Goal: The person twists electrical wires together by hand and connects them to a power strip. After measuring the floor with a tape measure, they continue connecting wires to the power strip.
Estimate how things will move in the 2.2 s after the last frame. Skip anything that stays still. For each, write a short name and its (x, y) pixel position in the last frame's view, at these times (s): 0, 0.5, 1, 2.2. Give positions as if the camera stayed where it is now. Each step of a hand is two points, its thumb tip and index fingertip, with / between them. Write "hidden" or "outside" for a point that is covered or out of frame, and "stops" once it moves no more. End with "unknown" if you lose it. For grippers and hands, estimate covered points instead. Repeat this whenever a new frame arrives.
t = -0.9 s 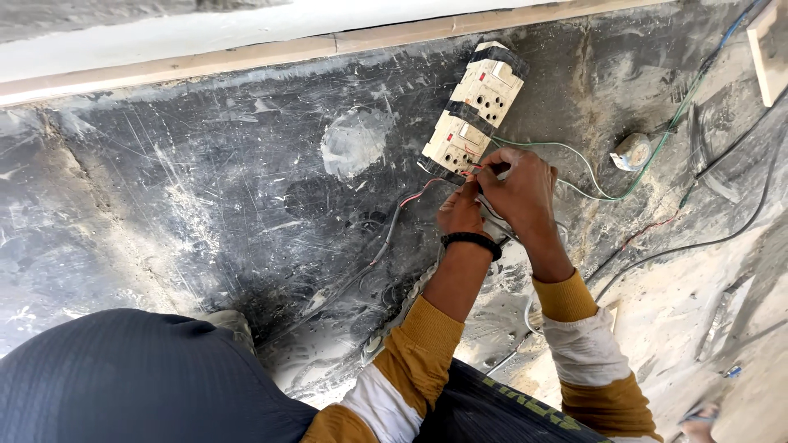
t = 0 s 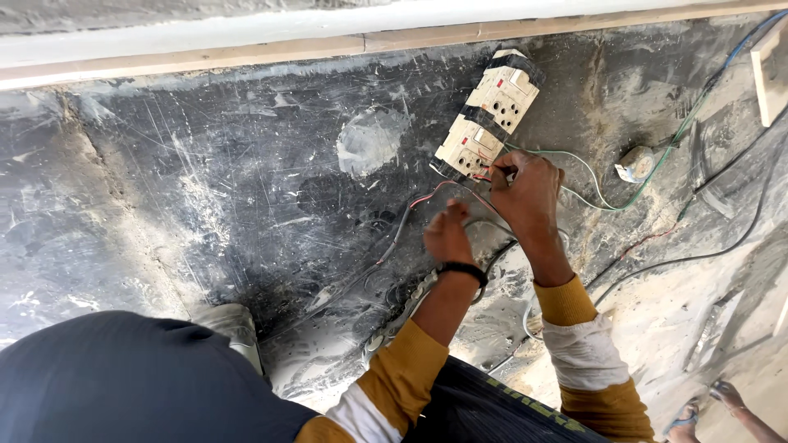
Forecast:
left hand: (457, 197)/(468, 204) (341, 160)/(363, 175) stops

